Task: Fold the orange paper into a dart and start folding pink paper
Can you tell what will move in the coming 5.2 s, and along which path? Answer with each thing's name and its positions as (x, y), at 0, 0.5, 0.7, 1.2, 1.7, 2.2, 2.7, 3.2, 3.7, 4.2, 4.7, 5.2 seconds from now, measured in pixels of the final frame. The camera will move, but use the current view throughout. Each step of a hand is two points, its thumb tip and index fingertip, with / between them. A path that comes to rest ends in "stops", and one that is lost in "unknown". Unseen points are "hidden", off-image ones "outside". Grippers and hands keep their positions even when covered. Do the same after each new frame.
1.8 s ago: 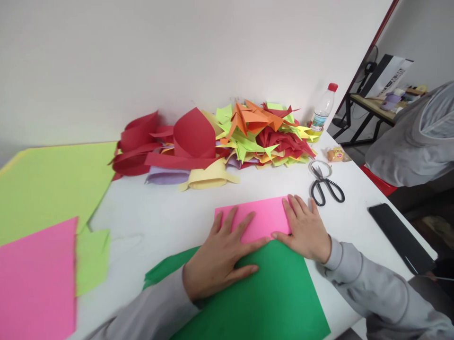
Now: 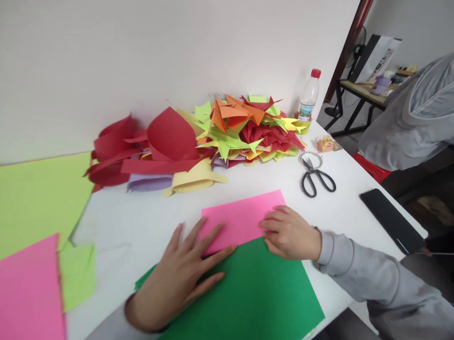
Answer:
folded pink paper: (243, 222) (244, 222) (245, 222) (244, 214) (240, 212) (215, 209) (237, 214) (254, 200) (251, 230) (247, 241) (253, 243) (229, 216)
left hand: (219, 270)/(236, 247) (179, 284)/(205, 260) (186, 282)/(199, 268) (243, 245)/(249, 236) (238, 239)/(243, 233) (215, 230)/(220, 225) (245, 240)/(251, 233) (207, 228)/(216, 221) (203, 229)/(219, 215) (201, 220)/(210, 234) (193, 217)/(201, 213) (243, 260)/(252, 259)
right hand: (265, 239)/(269, 240) (264, 240)/(268, 241) (263, 241)/(267, 240) (255, 233)/(256, 231) (250, 232)/(253, 231) (280, 196)/(279, 195) (251, 231)/(247, 226) (276, 204)/(264, 201) (265, 212)/(266, 224) (259, 221)/(264, 230) (261, 221)/(266, 232) (266, 228)/(255, 219)

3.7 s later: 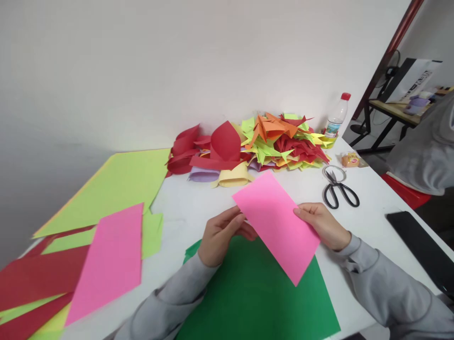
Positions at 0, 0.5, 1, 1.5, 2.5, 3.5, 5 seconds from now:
folded pink paper: (278, 225) (274, 233) (277, 238) (262, 209) (268, 213) (248, 209) (273, 194)
left hand: (244, 214)/(253, 208) (241, 208)/(245, 222) (235, 205)/(239, 204) (269, 248)/(278, 249) (263, 234)/(268, 233) (255, 225)/(259, 228) (227, 207)/(232, 208)
right hand: (292, 211)/(290, 223) (285, 218)/(287, 228) (286, 219)/(289, 231) (292, 225)/(282, 216) (286, 227)/(278, 221) (303, 204)/(298, 201) (302, 202)/(297, 199)

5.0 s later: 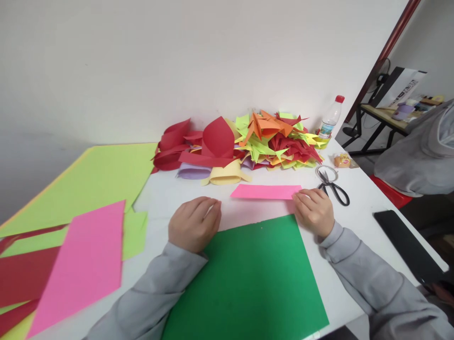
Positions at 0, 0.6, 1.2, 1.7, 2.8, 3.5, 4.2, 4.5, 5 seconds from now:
folded pink paper: (267, 193) (234, 205) (259, 240) (267, 238) (273, 229) (276, 268) (278, 276) stops
left hand: (219, 206)/(224, 206) (242, 210)/(245, 219) (251, 226)/(255, 229) (257, 223)/(263, 219) (265, 232)/(266, 228) (270, 236)/(265, 255) (270, 238)/(258, 257) stops
right hand: (296, 201)/(291, 198) (281, 219)/(279, 219) (277, 234)/(266, 222) (277, 235)/(268, 225) (278, 218)/(284, 204) (274, 237)/(275, 235) (271, 235)/(272, 238) stops

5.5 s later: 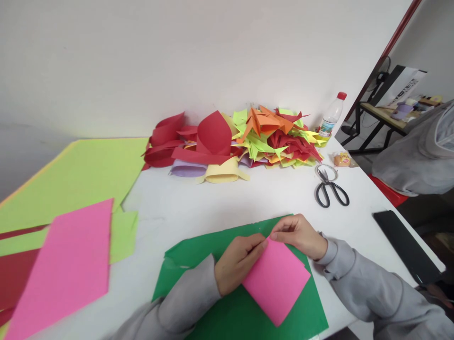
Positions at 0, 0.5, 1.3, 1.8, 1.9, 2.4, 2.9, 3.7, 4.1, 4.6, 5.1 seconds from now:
folded pink paper: (277, 279) (275, 280) (275, 280) (275, 277) (273, 268) (266, 250) (273, 241) (277, 242) (276, 237) (279, 235) (279, 230)
left hand: (268, 240)/(257, 258) (268, 240)/(258, 259) (269, 240)/(257, 258) (269, 240)/(259, 257) (267, 237)/(260, 251) (262, 231)/(247, 242) (254, 220)/(253, 225) (255, 221)/(256, 238) (261, 227)/(262, 240) (264, 230)/(264, 245) (268, 234)/(262, 255)
right hand: (268, 238)/(270, 239) (270, 237)/(270, 239) (270, 239)/(271, 238) (270, 236)/(275, 237) (274, 228)/(278, 232) (281, 220)/(283, 225) (288, 212)/(290, 217) (289, 210)/(291, 215) (291, 207)/(292, 212) (292, 204)/(294, 209) (294, 202)/(296, 208)

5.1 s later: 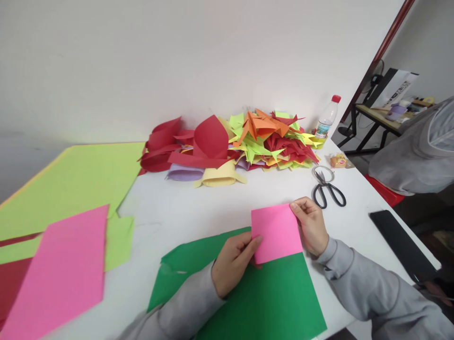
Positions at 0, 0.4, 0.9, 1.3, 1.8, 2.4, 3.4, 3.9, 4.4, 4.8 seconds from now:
folded pink paper: (277, 232) (278, 226) (282, 218) (278, 222) (278, 224) (271, 249) (267, 253) (262, 262) (268, 281) (268, 285)
left hand: (265, 236)/(260, 258) (266, 234)/(260, 251) (257, 227)/(250, 249) (265, 235)/(252, 253) (266, 239)/(246, 257) (260, 230)/(256, 241) (257, 229)/(249, 251) (258, 230)/(256, 247) (267, 243)/(266, 254) (268, 245)/(263, 258)
right hand: (291, 204)/(293, 210) (294, 200)/(296, 206) (297, 196)/(299, 201) (294, 198)/(296, 203) (294, 198)/(296, 204) (281, 214)/(285, 218) (280, 217)/(281, 220) (277, 223)/(280, 227) (267, 249)/(273, 254) (269, 249)/(273, 256)

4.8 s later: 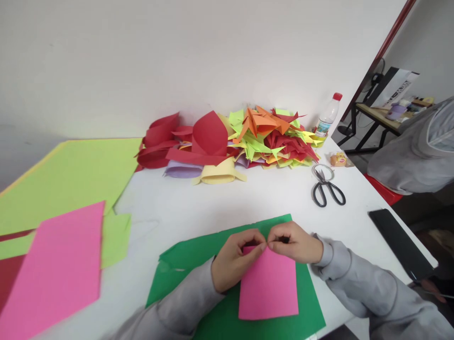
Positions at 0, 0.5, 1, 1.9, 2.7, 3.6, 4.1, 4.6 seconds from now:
folded pink paper: (268, 283) (264, 271) (280, 271) (272, 259) (275, 288) (269, 300) (270, 302) (280, 273)
left hand: (268, 243)/(262, 256) (262, 236)/(255, 247) (264, 238)/(256, 249) (256, 227)/(249, 245) (268, 241)/(253, 259) (274, 251)/(257, 265) (271, 253)/(259, 266) (264, 247)/(250, 261)
right hand: (268, 247)/(272, 254) (277, 223)/(278, 227) (273, 238)/(279, 241) (272, 230)/(278, 236) (273, 238)/(275, 245) (273, 251)/(279, 254) (269, 254)/(276, 255) (278, 229)/(285, 233)

